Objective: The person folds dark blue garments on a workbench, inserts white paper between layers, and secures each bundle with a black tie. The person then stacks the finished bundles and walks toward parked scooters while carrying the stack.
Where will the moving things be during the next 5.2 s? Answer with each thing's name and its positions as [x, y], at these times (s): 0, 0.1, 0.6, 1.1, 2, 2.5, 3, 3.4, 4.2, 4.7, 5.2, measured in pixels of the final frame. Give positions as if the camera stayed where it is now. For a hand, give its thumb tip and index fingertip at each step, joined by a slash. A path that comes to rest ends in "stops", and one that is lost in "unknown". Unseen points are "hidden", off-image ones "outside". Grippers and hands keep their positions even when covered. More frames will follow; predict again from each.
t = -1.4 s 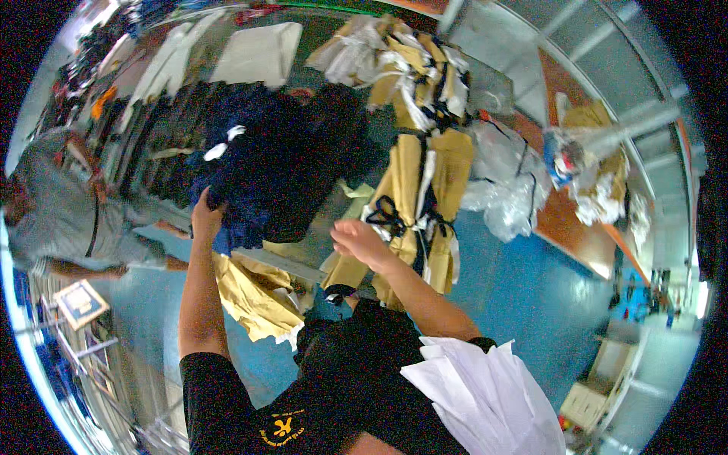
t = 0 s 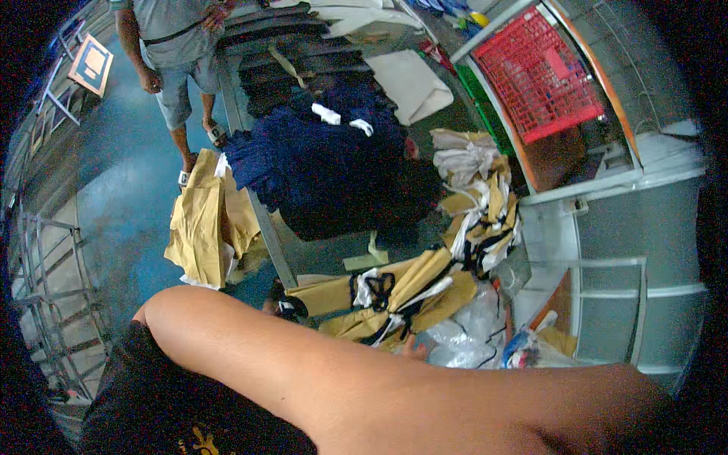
tan paper wrapper: [438, 305] [438, 305] [428, 335] [343, 267] [281, 212] [309, 207] [324, 246] [313, 229] [310, 243] [342, 177] [402, 263]
black fabric pieces: hidden hidden hidden hidden hidden hidden hidden hidden hidden [387, 235] [366, 317]
white paper sheet: hidden hidden hidden hidden hidden hidden hidden hidden hidden [420, 191] [354, 295]
dark tie strip with white label: hidden hidden [431, 323] [330, 302] [346, 318] [302, 284] [322, 303] [312, 309] [415, 314] [393, 360] [374, 345]
left hand: [436, 439]/[449, 437] [445, 435]/[456, 432] [306, 285]/[314, 289] [347, 262]/[353, 270] [286, 236]/[292, 231] [303, 265]/[312, 247] [282, 297]/[304, 261] [295, 268]/[310, 250] [288, 290]/[309, 249] [318, 172]/[359, 188] [363, 248]/[377, 276]
right hand: [408, 332]/[420, 340] [399, 337]/[412, 345] [423, 338]/[432, 334] [344, 337]/[369, 310] [413, 367]/[404, 360] [340, 308]/[345, 295] [371, 300]/[366, 303] [348, 336]/[356, 329] [494, 344]/[493, 348] [369, 332]/[395, 290] [377, 310]/[375, 310]

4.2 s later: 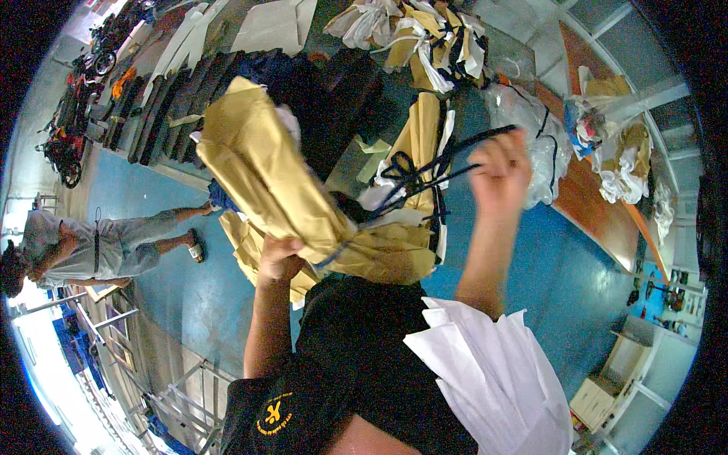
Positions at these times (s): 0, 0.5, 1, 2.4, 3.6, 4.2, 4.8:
tan paper wrapper: [290, 199] [267, 138] [391, 141] [351, 148] [364, 162] [358, 142] [363, 169]
black fabric pieces: hidden [333, 137] [405, 208] [399, 170] [393, 177] [388, 194] [391, 187]
white paper sheet: hidden [318, 85] [379, 199] [382, 201] [421, 193] [437, 188] [417, 188]
dark tie strip with white label: [421, 173] [438, 229] [440, 223] [422, 221] [462, 224] [482, 241] [506, 234]
left hand: [296, 246]/[296, 203] [235, 159]/[280, 132] [343, 161]/[382, 168] [371, 197]/[375, 192] [405, 204]/[380, 193] [371, 192]/[366, 192] [410, 211]/[407, 199]
right hand: [521, 138]/[521, 143] [378, 223]/[374, 170] [410, 194]/[411, 196] [390, 210]/[410, 191] [432, 198]/[433, 208] [466, 193]/[464, 199] [463, 141]/[445, 146]

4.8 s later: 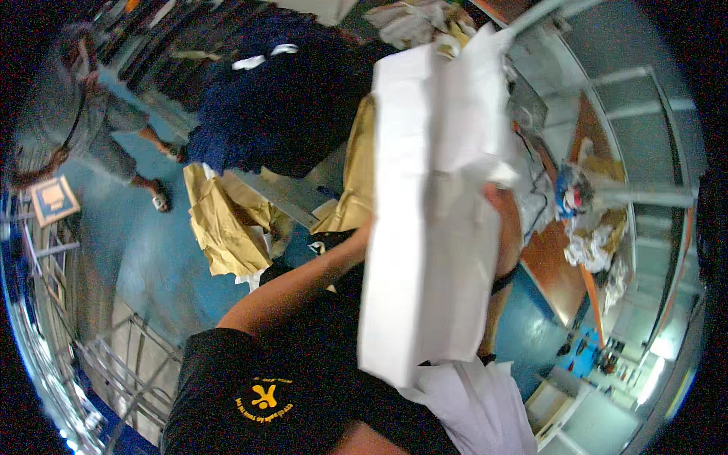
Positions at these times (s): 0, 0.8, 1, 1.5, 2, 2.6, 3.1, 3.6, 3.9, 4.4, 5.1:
tan paper wrapper: [359, 165] [365, 167] [366, 150] [447, 160] stops
black fabric pieces: [390, 194] [400, 185] [382, 212] [412, 194] [491, 148] [378, 206] [372, 199] [348, 190] [345, 194] [349, 195] [343, 192]
white paper sheet: [432, 210] [222, 219] [255, 245] stops
dark tie strip with white label: [504, 280] [262, 234] [355, 222] [396, 270] [527, 306] [434, 300] [429, 274] [420, 264] [413, 255] [518, 263] [427, 193]
left hand: [398, 223]/[397, 209] [394, 216]/[387, 206] [376, 191]/[381, 178] [445, 147]/[452, 148] [462, 33]/[481, 27] [300, 217]/[299, 196] [294, 217]/[296, 198] [300, 190]/[323, 200] [315, 206]/[319, 206] [318, 204]/[321, 194] [324, 205]/[332, 208]
right hand: [496, 186]/[474, 182] [213, 230]/[222, 225] [387, 176]/[376, 162] [370, 240]/[377, 233] [536, 242]/[545, 235] [433, 267]/[438, 268] [430, 248]/[428, 252] [329, 265]/[335, 255] [442, 250]/[439, 245] [575, 291]/[576, 290] [377, 200]/[382, 203]

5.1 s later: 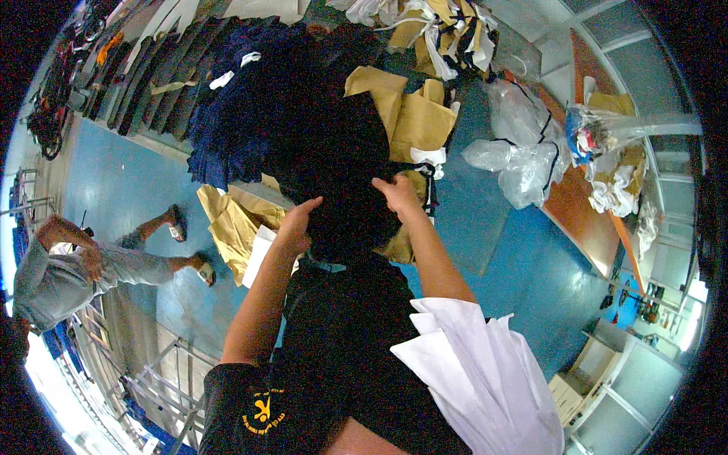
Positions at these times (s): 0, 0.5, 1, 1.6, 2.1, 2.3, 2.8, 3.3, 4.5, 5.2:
black fabric pieces: [341, 182] [334, 180] [327, 218] [329, 208] [365, 190] [374, 189] [377, 182] [373, 181] [379, 181] [395, 189]
dark tie strip with white label: [428, 162] [360, 178] [400, 160] [406, 148] [408, 214] [325, 206] [344, 202] [347, 205] [388, 205] [372, 206]
left hand: [322, 200]/[333, 200] [313, 181]/[341, 185] [277, 204]/[309, 190] [307, 214]/[328, 192] [342, 211]/[340, 205] [325, 223]/[321, 213] [304, 234]/[299, 228] [351, 206]/[344, 202] [355, 210]/[352, 200] [373, 150]/[368, 165]
right hand: [377, 181]/[386, 182] [332, 208]/[339, 207] [472, 138]/[464, 137] [372, 171]/[365, 171] [378, 171]/[393, 174] [389, 171]/[406, 168] [395, 160]/[408, 150] [390, 165]/[405, 157] [410, 155]/[421, 153] [367, 214]/[363, 221]

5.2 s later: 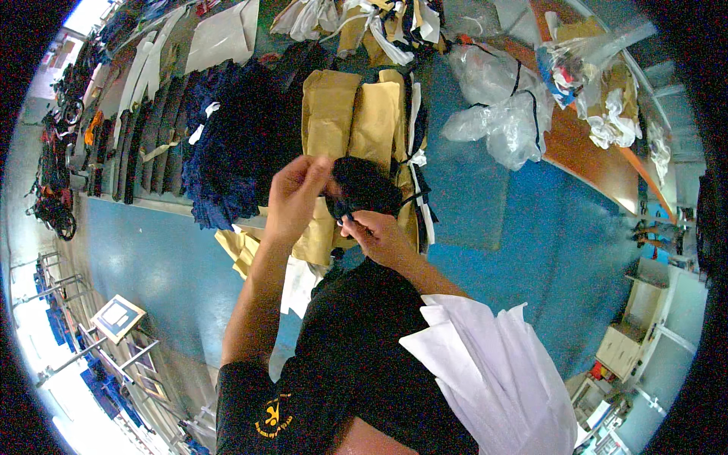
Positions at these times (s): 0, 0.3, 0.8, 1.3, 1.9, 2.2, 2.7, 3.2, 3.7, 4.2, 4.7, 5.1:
tan paper wrapper: [347, 131] [347, 131] [347, 131] [347, 131] [347, 131] [347, 131] [347, 131] [347, 131] [347, 131] [341, 166] [393, 134] [451, 166]
black fabric pieces: [364, 191] [361, 190] [358, 193] [362, 192] [345, 190] [350, 190] [349, 199] [302, 209] [242, 137] [238, 146] stops
dark tie strip with white label: [347, 214] [362, 207] [363, 219] [357, 215] [371, 218] [364, 214] [361, 223] [255, 201] [192, 122] stops
tan and white paper wrapper: hidden hidden hidden hidden hidden hidden hidden hidden hidden hidden [346, 197] [360, 186]
left hand: [326, 162]/[329, 177] [337, 186]/[353, 181] [328, 205]/[331, 195] [361, 203]/[359, 190] [366, 218]/[368, 209] [360, 218]/[360, 207] [347, 219]/[344, 208] [263, 178]/[267, 170] [216, 153]/[195, 143] [310, 205]/[294, 193] [391, 235]/[388, 216] [357, 229]/[332, 205]
right hand: [347, 222]/[348, 228] [364, 215]/[355, 226] [376, 219]/[377, 218] [357, 226]/[358, 225] [378, 211]/[380, 210] [370, 216]/[371, 210] [389, 217]/[392, 197] [302, 254]/[290, 209] [362, 206]/[371, 184] [371, 195]/[387, 185] [409, 185]/[415, 175] [452, 199]/[469, 190]

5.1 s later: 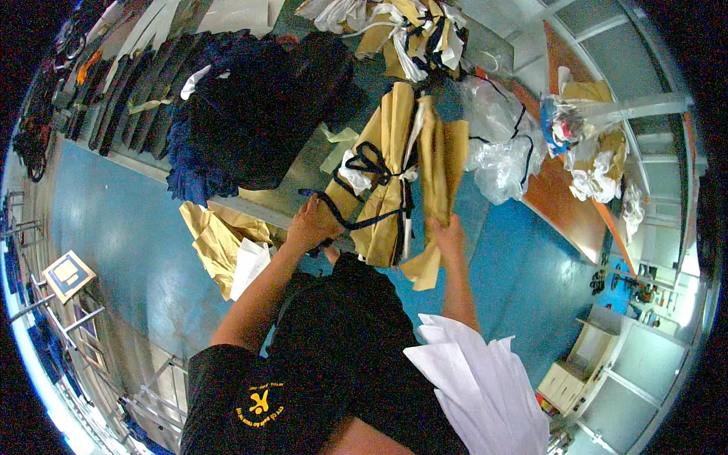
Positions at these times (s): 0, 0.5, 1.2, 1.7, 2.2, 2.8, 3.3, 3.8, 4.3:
tan and white paper wrapper: [347, 188] [363, 180] [261, 152] [210, 183] [147, 267] [151, 300] [162, 310] [139, 309] [131, 303]
dark tie strip with white label: [362, 165] [375, 167] [294, 194] [244, 201] [185, 262] [159, 299] [256, 171] [190, 292] [181, 278]
navy fabric pieces: hidden hidden hidden hidden hidden hidden [230, 313] [179, 326] [139, 335]
left hand: [335, 230]/[314, 200] [342, 237]/[339, 223] [262, 166]/[281, 159] [210, 191]/[222, 177] [144, 275]/[149, 257] [135, 312]/[142, 284] [142, 326]/[142, 297] [131, 324]/[134, 293] [138, 334]/[141, 311]
right hand: [434, 219]/[450, 214] [355, 199]/[357, 198] [305, 198]/[305, 173] [297, 205]/[300, 187] [232, 339]/[241, 334] [137, 298]/[132, 294] [139, 176]/[156, 173] [178, 309]/[164, 286] [162, 312]/[151, 290]

